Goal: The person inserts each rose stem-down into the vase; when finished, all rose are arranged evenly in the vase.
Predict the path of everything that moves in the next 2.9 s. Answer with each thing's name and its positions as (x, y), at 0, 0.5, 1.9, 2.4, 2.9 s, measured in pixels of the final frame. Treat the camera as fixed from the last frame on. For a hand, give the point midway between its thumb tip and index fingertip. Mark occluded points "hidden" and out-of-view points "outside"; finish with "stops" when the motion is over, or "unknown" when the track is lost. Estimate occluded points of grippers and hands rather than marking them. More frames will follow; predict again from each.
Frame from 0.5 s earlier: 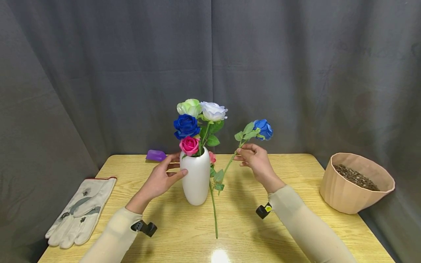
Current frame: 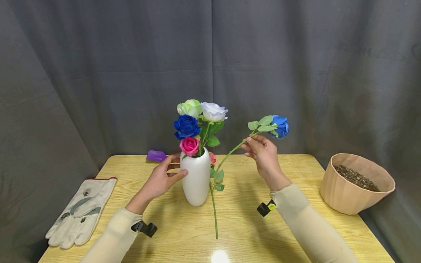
light blue rose: (279, 127) (286, 125) (276, 121) (257, 122) hidden
right hand: (247, 138) (251, 131) (235, 131) (222, 138) unknown

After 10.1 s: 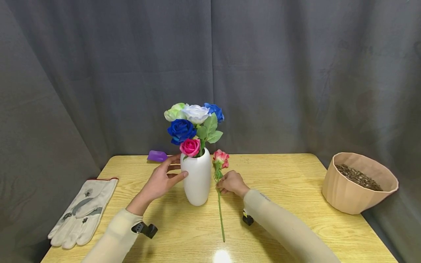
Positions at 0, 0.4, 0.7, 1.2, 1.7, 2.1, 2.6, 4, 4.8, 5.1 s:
coral pink rose: (221, 159) (222, 155) (224, 148) (234, 132) (245, 117) (263, 105) (288, 101) (306, 109) (274, 103) (266, 100)
right hand: (219, 184) (221, 180) (224, 173) (230, 160) (235, 150) (243, 140) (253, 131) (260, 127) (234, 131) (228, 132)

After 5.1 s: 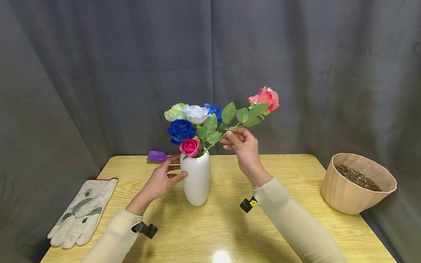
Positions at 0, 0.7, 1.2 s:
coral pink rose: (266, 100) (235, 97) hidden
right hand: (228, 132) (212, 139) unknown

